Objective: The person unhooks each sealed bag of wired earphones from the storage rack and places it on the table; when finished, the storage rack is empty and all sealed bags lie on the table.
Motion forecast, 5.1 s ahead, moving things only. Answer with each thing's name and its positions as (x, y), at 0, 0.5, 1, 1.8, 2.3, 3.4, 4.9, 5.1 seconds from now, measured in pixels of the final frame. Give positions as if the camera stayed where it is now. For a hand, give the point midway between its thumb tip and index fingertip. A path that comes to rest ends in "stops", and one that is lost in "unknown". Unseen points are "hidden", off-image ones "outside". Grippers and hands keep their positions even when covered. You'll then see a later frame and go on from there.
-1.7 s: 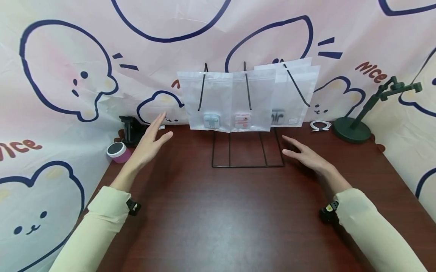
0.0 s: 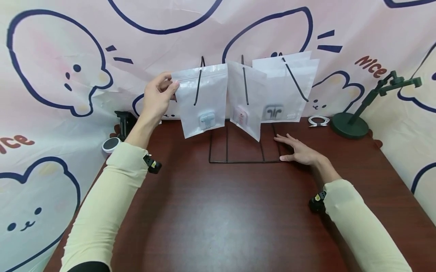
white sealed bag with blue earphones: (202, 100) (199, 119) (193, 132) (170, 149) (180, 152) (187, 157) (197, 155) (197, 155)
left hand: (175, 81) (171, 94) (161, 107) (146, 124) (155, 123) (165, 132) (206, 78) (212, 74)

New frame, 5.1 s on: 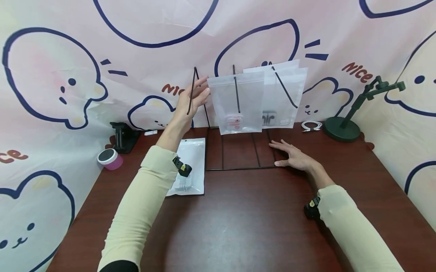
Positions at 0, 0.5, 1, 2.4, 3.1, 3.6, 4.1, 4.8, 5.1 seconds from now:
white sealed bag with pink earphones: (237, 104) (238, 106) (237, 114) (208, 161) (130, 161) (132, 161) (133, 161) (160, 166) (156, 166)
left hand: (204, 83) (209, 93) (209, 101) (166, 139) (82, 141) unknown

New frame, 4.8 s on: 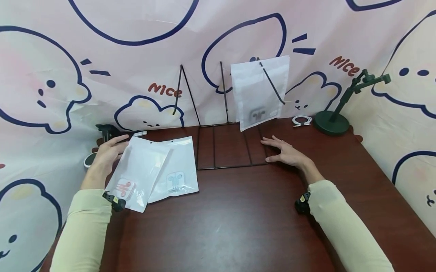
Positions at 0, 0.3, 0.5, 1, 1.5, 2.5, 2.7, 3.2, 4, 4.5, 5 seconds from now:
white sealed bag with pink earphones: (139, 172) (128, 174) stops
white sealed bag with black earphones: (260, 93) (260, 93) (260, 93) (260, 93) (260, 93) (260, 93) (260, 93) (260, 93) (260, 93) (261, 99) (265, 108)
left hand: (123, 138) (127, 138) (133, 136) (162, 134) (188, 141) (194, 151) stops

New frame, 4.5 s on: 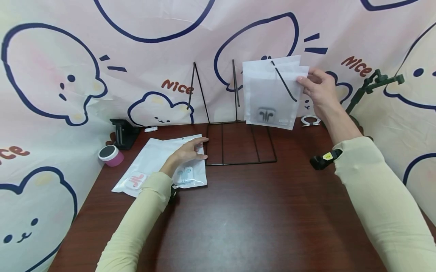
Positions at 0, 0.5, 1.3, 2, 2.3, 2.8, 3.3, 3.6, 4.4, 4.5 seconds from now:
white sealed bag with black earphones: (274, 96) (278, 104) (285, 123) (299, 137) (309, 148) (311, 150) (308, 156) (306, 159) (302, 159) (302, 159)
right hand: (294, 73) (295, 76) (306, 93) (327, 105) (332, 119) (330, 122) unknown

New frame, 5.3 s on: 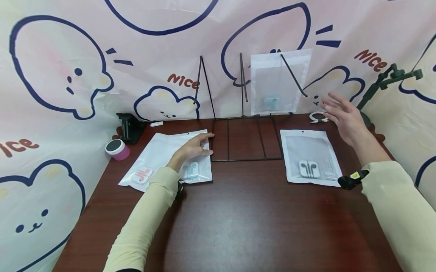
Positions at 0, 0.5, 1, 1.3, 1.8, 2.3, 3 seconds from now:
white sealed bag with green earphones: (279, 82) (279, 82) (279, 82) (279, 82) (281, 85) (284, 95) (294, 114)
right hand: (323, 99) (316, 78) (309, 65) (304, 64) (301, 61) (306, 66) (317, 85)

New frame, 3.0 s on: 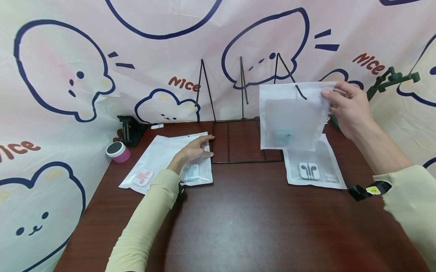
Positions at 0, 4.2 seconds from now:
white sealed bag with green earphones: (294, 116) (361, 164)

